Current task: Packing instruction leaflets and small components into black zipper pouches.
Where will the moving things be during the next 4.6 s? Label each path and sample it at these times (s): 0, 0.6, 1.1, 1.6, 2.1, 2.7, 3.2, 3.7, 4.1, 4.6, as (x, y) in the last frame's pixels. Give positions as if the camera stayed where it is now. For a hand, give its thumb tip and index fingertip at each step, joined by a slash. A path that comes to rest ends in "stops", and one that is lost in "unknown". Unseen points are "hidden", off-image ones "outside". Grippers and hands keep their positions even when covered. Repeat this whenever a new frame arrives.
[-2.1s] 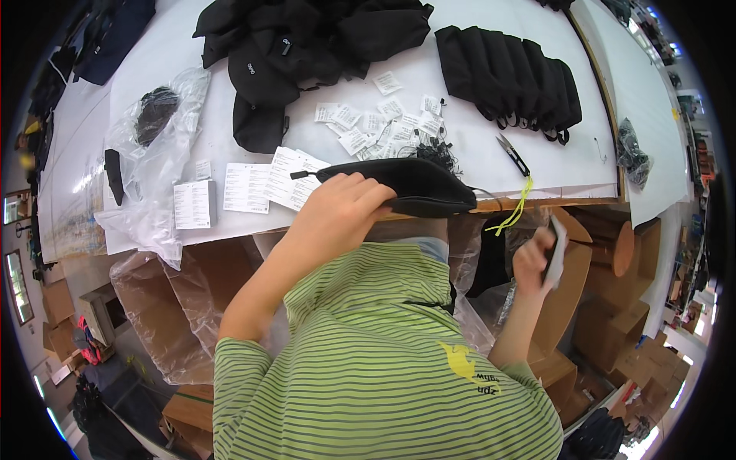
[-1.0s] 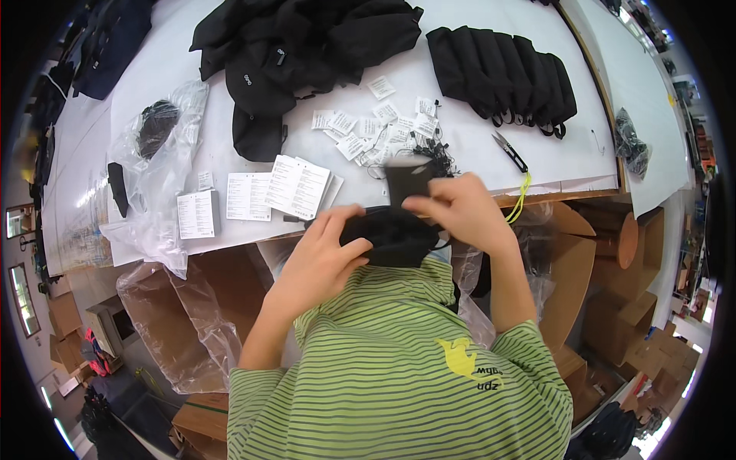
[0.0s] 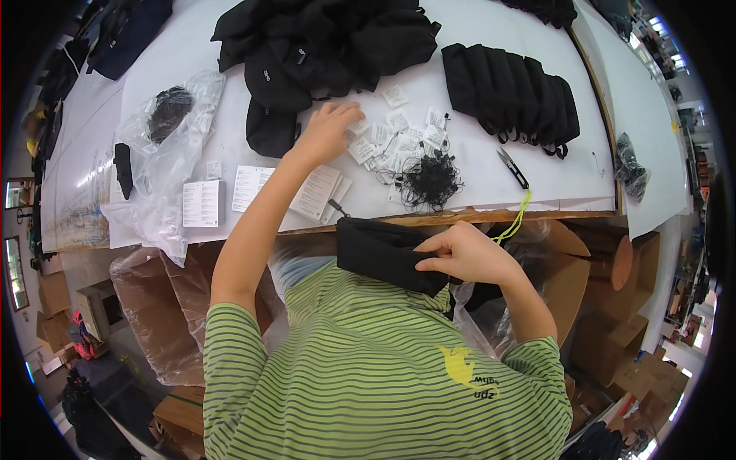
black zipper pouch: (389, 253) (397, 183) (343, 179) (349, 185) (380, 210) (354, 194) (332, 170) (362, 153) (378, 172) (417, 181)
left hand: (346, 131)/(358, 121) (382, 166)/(367, 133) (354, 185)/(343, 168) (358, 194)/(349, 170) (385, 213)/(382, 187) (348, 186)/(362, 168) (313, 152)/(331, 150) (333, 157)/(356, 146) (328, 173)/(297, 147) (340, 184)/(336, 170)
right hand: (424, 271)/(419, 255) (430, 210)/(426, 196) (400, 214)/(397, 185) (415, 205)/(405, 191) (414, 170)/(419, 162) (382, 267)/(387, 251) (397, 250)/(404, 231) (394, 210)/(400, 174) (427, 190)/(430, 169) (480, 175)/(482, 161)

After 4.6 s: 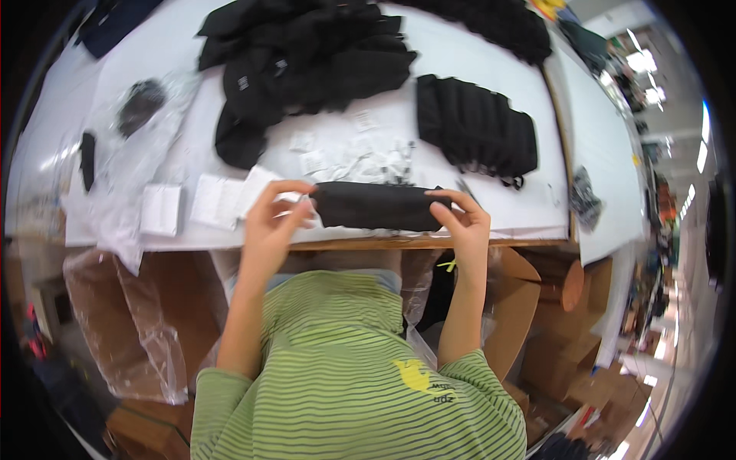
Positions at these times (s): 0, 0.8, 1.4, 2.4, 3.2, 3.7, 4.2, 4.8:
black zipper pouch: (377, 206) (537, 152) stops
black zipper pouch: (293, 75) (293, 75) (293, 75) (293, 75) (293, 75) (293, 75) (300, 77) (362, 155)
black and white leaflet tag: hidden (262, 201) (270, 203) (300, 226) (308, 239) (328, 244) (365, 230) (409, 214)
thin black tag string: hidden hidden (379, 173) (341, 190) (325, 214) (320, 224) (390, 108) (422, 198)
left hand: (302, 204)/(299, 189) (255, 213)/(233, 181) (256, 201)/(247, 197) (316, 228)/(303, 213) (309, 229)/(306, 229) (308, 218)/(310, 220) (287, 92)/(287, 69) (338, 172)/(346, 142)
right hand: (441, 204)/(444, 190) (542, 163)/(535, 170) (378, 169)/(385, 167) (345, 180)/(343, 188) (326, 217)/(328, 209) (323, 222)/(326, 217) (397, 115)/(393, 118) (424, 199)/(420, 197)

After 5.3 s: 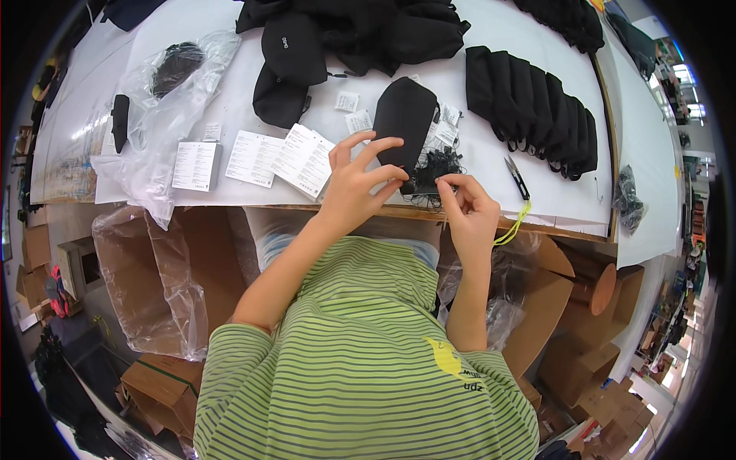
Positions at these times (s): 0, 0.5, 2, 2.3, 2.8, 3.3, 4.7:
black zipper pouch: (403, 122) (381, 136) (363, 147) (363, 146) (365, 146) (370, 142) (401, 127)
black and white leaflet tag: (428, 184) hidden (386, 192) (385, 190) (385, 191) (400, 182) (487, 141)
thin black tag string: (438, 182) (393, 192) (382, 211) (382, 209) (377, 210) (395, 214) (484, 185)
left hand: (392, 185)/(400, 183) (372, 199)/(369, 187) (381, 216)/(375, 213) (380, 214)/(374, 211) (380, 216)/(363, 199) (387, 215)/(377, 202) (382, 124)/(382, 114)
right hand: (440, 185)/(441, 184) (392, 199)/(395, 188) (395, 202)/(400, 183) (394, 200)/(402, 180) (386, 209)/(391, 194) (401, 208)/(409, 201) (505, 195)/(508, 196)

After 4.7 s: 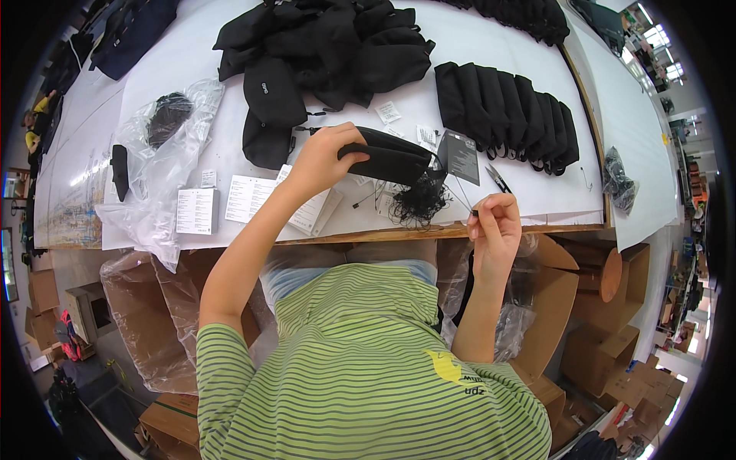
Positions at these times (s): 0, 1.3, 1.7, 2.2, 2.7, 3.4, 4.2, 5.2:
black zipper pouch: (379, 156) (378, 223) (339, 201) (345, 262) (344, 258) (365, 278) (381, 216) (386, 207)
black and white leaflet tag: (459, 156) (464, 217) (492, 232) (491, 200) (448, 192) hidden hidden hidden
small white sachet: hidden hidden hidden (355, 167) (355, 167) (355, 167) (366, 149) hidden
thin black tag string: (462, 199) hidden (456, 200) (449, 249) (437, 247) hidden hidden hidden
left hand: (363, 156)/(361, 147) (340, 254)/(340, 233) (300, 226)/(300, 207) (315, 277)/(313, 263) (319, 275)/(316, 262) (354, 298)/(354, 286) (367, 146)/(366, 139) (374, 192)/(379, 178)
right hand: (484, 205)/(487, 205) (473, 223)/(454, 215) (501, 242)/(491, 192) (488, 197)/(480, 195) (462, 188)/(442, 197) (381, 296)/(388, 287) (413, 247)/(415, 235) (404, 236)/(396, 222)

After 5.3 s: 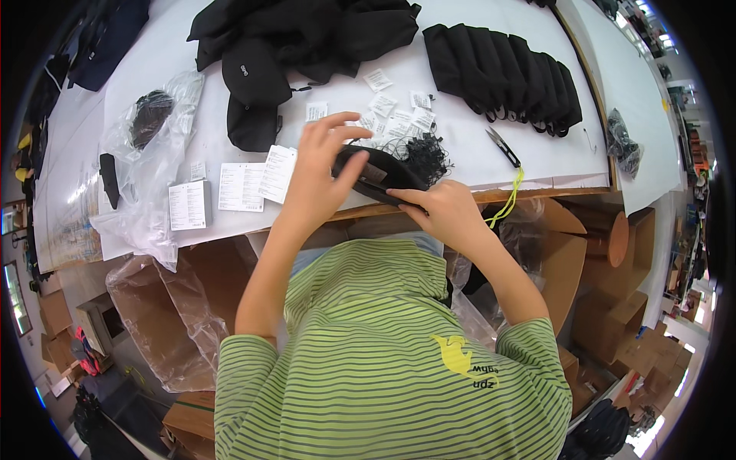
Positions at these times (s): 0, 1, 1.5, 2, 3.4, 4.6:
black zipper pouch: (383, 177) (320, 180) (349, 201) (304, 178) (364, 168) (577, 106)
left hand: (364, 158)/(368, 142) (333, 187)/(323, 167) (362, 203)/(357, 181) (298, 163)/(316, 153) (341, 191)/(326, 171) (284, 185)/(259, 158)
right hand: (405, 207)/(395, 192) (395, 184)/(389, 162) (388, 156)/(389, 149) (374, 229)/(369, 221) (426, 176)/(430, 159) (579, 124)/(579, 131)

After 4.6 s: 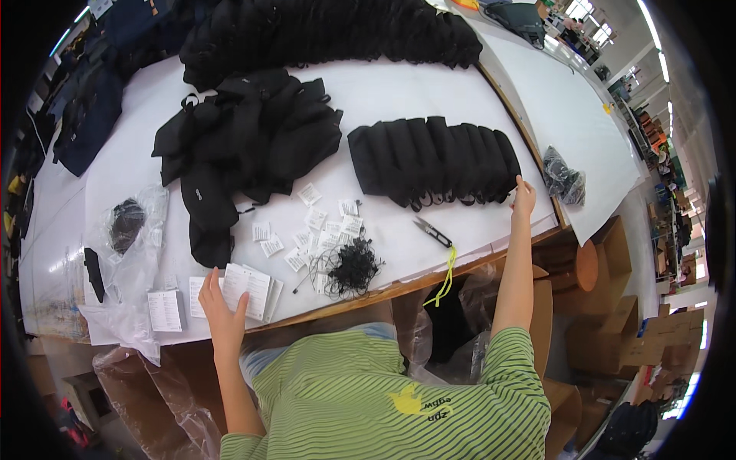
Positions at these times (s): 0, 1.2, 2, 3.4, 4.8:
black zipper pouch: (507, 160) (499, 172) stops
black zipper pouch with white logo: (209, 200) (209, 200) (209, 200) (202, 196) (279, 271)
black and white leaflet tag: (246, 291) (248, 292) (272, 301) (306, 233) hidden
thin black tag string: hidden (311, 273) (281, 286) (315, 228) (329, 304)
left hand: (242, 294)/(218, 272) (233, 290)/(231, 284) (266, 298)/(260, 290) (234, 224)/(224, 206) (320, 315)/(311, 311)
right hand: (513, 176)/(516, 182) (318, 273)/(320, 266) (283, 291)/(285, 287) (313, 231)/(318, 231) (336, 305)/(338, 299)

